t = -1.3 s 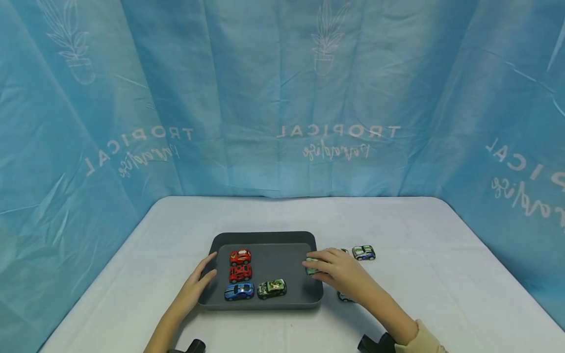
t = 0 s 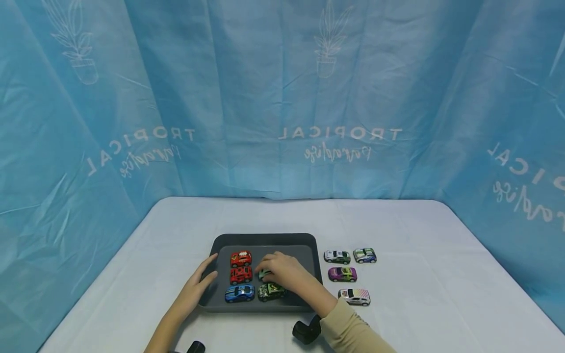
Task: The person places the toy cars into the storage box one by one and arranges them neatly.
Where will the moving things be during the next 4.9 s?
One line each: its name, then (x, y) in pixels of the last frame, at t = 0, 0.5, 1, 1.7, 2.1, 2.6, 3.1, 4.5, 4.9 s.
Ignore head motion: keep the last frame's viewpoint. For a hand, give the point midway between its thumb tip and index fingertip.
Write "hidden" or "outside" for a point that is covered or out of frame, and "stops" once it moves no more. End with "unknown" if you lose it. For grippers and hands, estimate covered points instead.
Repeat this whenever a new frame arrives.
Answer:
blue and white toy car with green stripes: (365, 255) (365, 255) (365, 255) (365, 255) (365, 255) (365, 255) (364, 250) (282, 248) (267, 253)
right hand: (259, 278) (261, 273) (281, 265) (339, 254) (362, 253) (363, 258) (362, 253) (278, 250) (263, 253)

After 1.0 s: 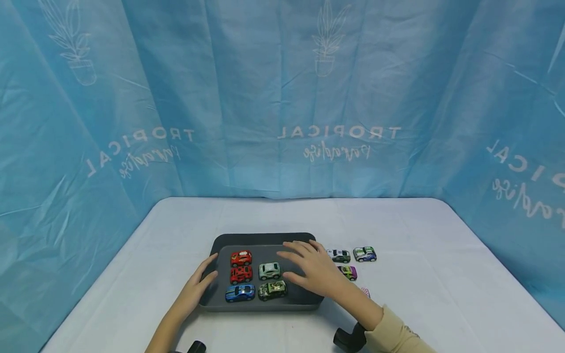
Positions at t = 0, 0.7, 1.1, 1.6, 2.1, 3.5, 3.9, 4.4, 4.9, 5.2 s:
blue and white toy car with green stripes: (365, 254) (365, 254) (365, 254) (365, 254) (363, 248) (282, 247) (267, 253) stops
right hand: (281, 265) (339, 253) (362, 252) (363, 257) (362, 252) (278, 249) (263, 253) (263, 257) (268, 244) (276, 247)

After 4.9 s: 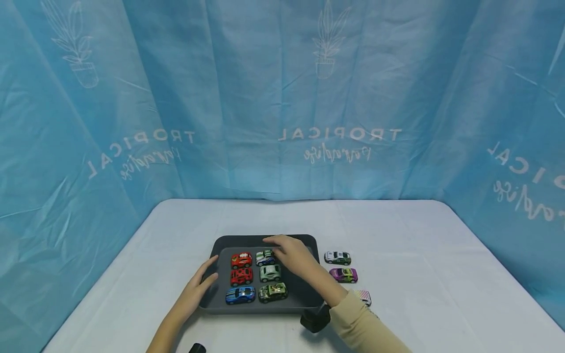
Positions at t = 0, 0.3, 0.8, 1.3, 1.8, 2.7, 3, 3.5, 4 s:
white and pink toy car: (360, 297) (360, 297) (360, 297) (360, 297) (360, 297) (356, 298) (356, 293) (338, 281) (309, 281)
right hand: (268, 245) (276, 248) (299, 262) (333, 279) (352, 298) (356, 300) (356, 296) (337, 285) (309, 285)

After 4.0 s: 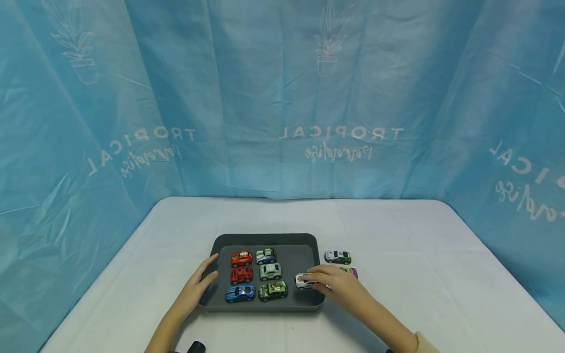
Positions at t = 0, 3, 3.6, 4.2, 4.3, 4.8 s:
white and pink toy car: (309, 280) (301, 290) stops
purple toy car: (347, 273) (345, 272) (325, 265) (301, 270) stops
right hand: (309, 284) (339, 272) (318, 268) (295, 270) stops

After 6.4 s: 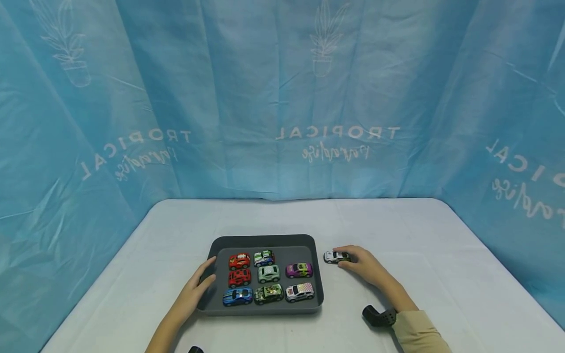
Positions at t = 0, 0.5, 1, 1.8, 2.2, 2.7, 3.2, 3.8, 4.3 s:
white and black toy car: (336, 257) (338, 253) (328, 247) (293, 251) (295, 255) stops
right hand: (337, 256) (338, 252) (328, 247) (292, 249) (292, 254) (293, 253) (305, 243) (363, 243) (371, 253)

